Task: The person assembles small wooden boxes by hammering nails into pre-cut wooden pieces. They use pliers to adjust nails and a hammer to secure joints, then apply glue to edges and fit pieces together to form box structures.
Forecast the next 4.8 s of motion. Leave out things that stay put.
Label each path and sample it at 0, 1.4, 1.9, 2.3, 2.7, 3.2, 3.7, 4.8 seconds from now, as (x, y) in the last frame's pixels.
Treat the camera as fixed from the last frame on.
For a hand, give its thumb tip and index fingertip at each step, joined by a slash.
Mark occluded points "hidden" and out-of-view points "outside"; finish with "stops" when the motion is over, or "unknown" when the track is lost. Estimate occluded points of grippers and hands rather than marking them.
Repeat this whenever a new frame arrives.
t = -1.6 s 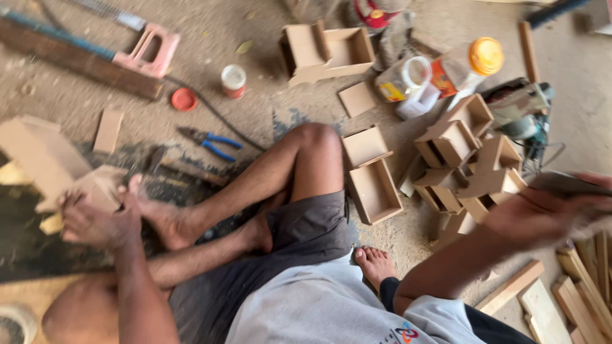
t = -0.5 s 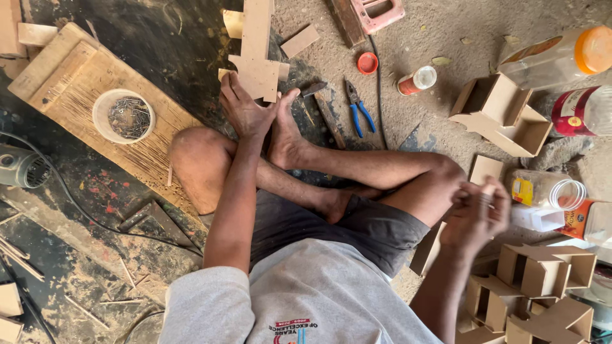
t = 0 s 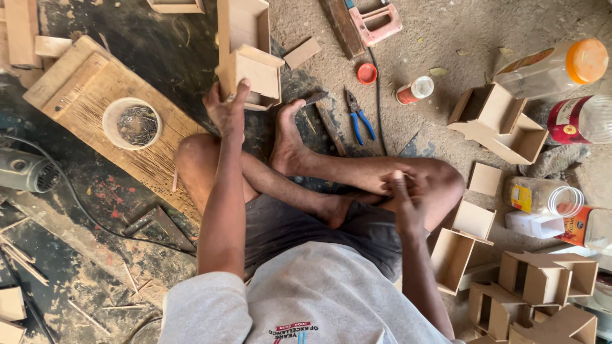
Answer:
partly assembled wooden box: (249, 50) (262, 63) (262, 64) (262, 64) (263, 64) (264, 64) (275, 56) (270, 71)
hammer with wooden handle: (325, 120) (305, 93) (301, 99) (302, 101) (303, 99) (318, 99) (345, 121) hidden
left hand: (249, 82)/(222, 78) (264, 91)/(258, 94) (263, 90)/(259, 93) (263, 89)/(256, 91) (263, 90)/(254, 92) (266, 89)/(258, 92) (274, 91)/(245, 72) (257, 84)/(255, 95)
right hand: (397, 176)/(397, 168) (315, 119)/(317, 87) (313, 125)/(311, 96) (314, 127)/(317, 99) (314, 125)/(317, 96) (325, 124)/(336, 94) (350, 128)/(348, 131) (310, 95)/(320, 71)

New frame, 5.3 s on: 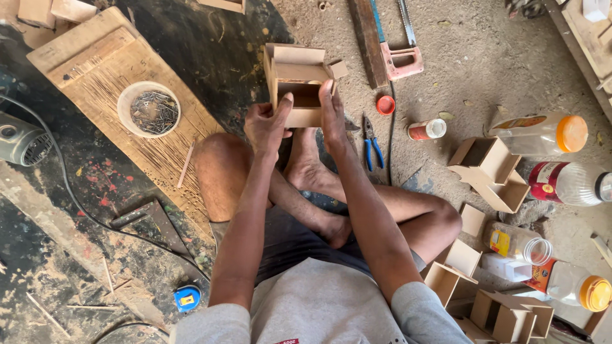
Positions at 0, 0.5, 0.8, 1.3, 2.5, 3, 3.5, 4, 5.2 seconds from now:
partly assembled wooden box: (299, 84) (301, 84) (300, 83) (300, 83) (297, 82) (280, 60) (281, 67) (282, 74) (282, 74)
hammer with wooden handle: hidden hidden hidden hidden hidden (345, 135) (345, 135) (361, 149) (361, 164)
left hand: (290, 97)/(277, 107) (294, 98)/(281, 108) (294, 97)/(281, 108) (293, 98)/(281, 109) (289, 105)/(283, 113) (284, 129)/(269, 116) (289, 140)/(272, 122) (216, 124)/(215, 113) (170, 106)/(154, 109)
right hand: (325, 85)/(326, 79) (327, 78)/(318, 74) (328, 80)/(317, 78) (326, 78)/(315, 80) (313, 84)/(315, 77) (270, 111)/(277, 70) (274, 125)/(278, 76) (351, 160)/(365, 142) (355, 170)/(358, 159)

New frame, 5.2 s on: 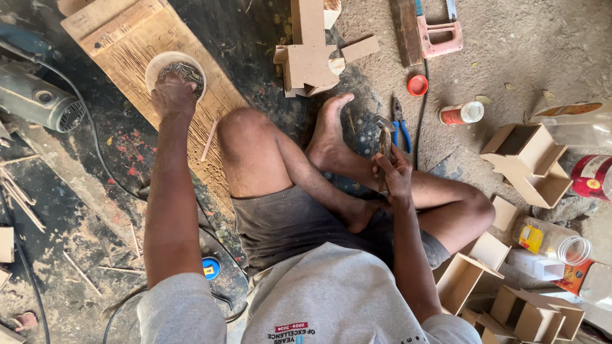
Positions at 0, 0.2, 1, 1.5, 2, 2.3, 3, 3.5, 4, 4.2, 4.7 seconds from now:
hammer with wooden handle: (385, 148) (386, 148) (375, 155) (374, 158) (374, 158) (374, 157) (374, 157) (374, 133) (323, 88) (323, 85) (319, 91)
left hand: (195, 81)/(179, 84) (187, 79)/(182, 75) (290, 68)/(293, 67) (285, 68)/(295, 63) (291, 64)/(290, 53) (291, 63)/(289, 54) (292, 65)/(289, 56) (293, 69)/(288, 61) (294, 75)/(289, 63) stops
right hand: (379, 155)/(382, 143) (382, 153)/(382, 143) (370, 158)/(370, 145) (370, 159)/(368, 149) (371, 159)/(370, 148) (372, 159)/(369, 149) (372, 159)/(371, 148) (360, 150)/(383, 127) (327, 112)/(336, 84) (327, 110)/(335, 82) (329, 114)/(333, 86)

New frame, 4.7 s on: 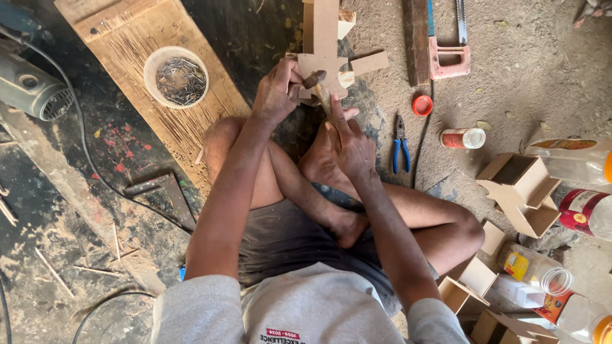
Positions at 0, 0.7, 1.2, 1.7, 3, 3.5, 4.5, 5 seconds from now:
left hand: (298, 82)/(296, 70) (301, 82)/(296, 68) (299, 82)/(295, 69) (294, 80)/(292, 68) (293, 101)/(291, 51) (289, 99)/(304, 57) (293, 102)/(304, 58) (295, 101)/(305, 58)

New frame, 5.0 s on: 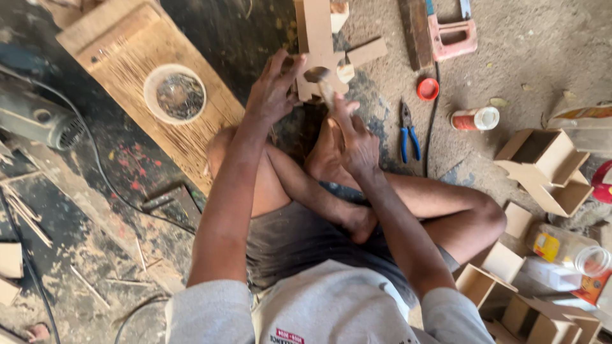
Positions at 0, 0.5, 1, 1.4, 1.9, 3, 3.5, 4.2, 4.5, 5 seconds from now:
hammer with wooden handle: (328, 97) (330, 96) (324, 97) (327, 99) (356, 103) (387, 143) (385, 144) stops
left hand: (297, 99)/(302, 55) (296, 98)/(303, 54) (297, 98)/(302, 54) (301, 97)/(303, 56) (297, 89)/(298, 53) (192, 95)/(175, 78) (192, 94)/(195, 88) (202, 71)/(200, 59) (278, 57)/(287, 57) (291, 65)/(294, 64)
right hand: (331, 125)/(336, 97) (333, 122)/(339, 95) (334, 121)/(337, 93) (336, 123)/(337, 92) (352, 129)/(369, 99) (378, 160)/(397, 142) (377, 160)/(395, 141) (374, 160)/(392, 141) stops

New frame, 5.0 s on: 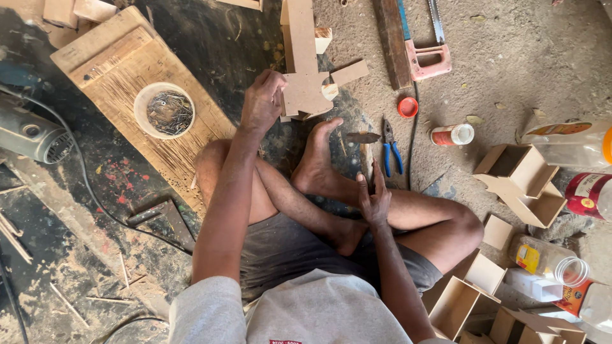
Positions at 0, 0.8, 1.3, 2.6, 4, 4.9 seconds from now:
hammer with wooden handle: (367, 161) (366, 162) (367, 162) (319, 101) stops
left hand: (279, 84)/(281, 83) (283, 84)/(282, 75) (284, 84)/(283, 76) (292, 90)/(284, 77) (289, 90)/(282, 77) (298, 103)/(267, 73)
right hand: (359, 177)/(376, 159) (359, 177)/(375, 160) (359, 178)/(376, 161) (326, 124)/(330, 96) stops

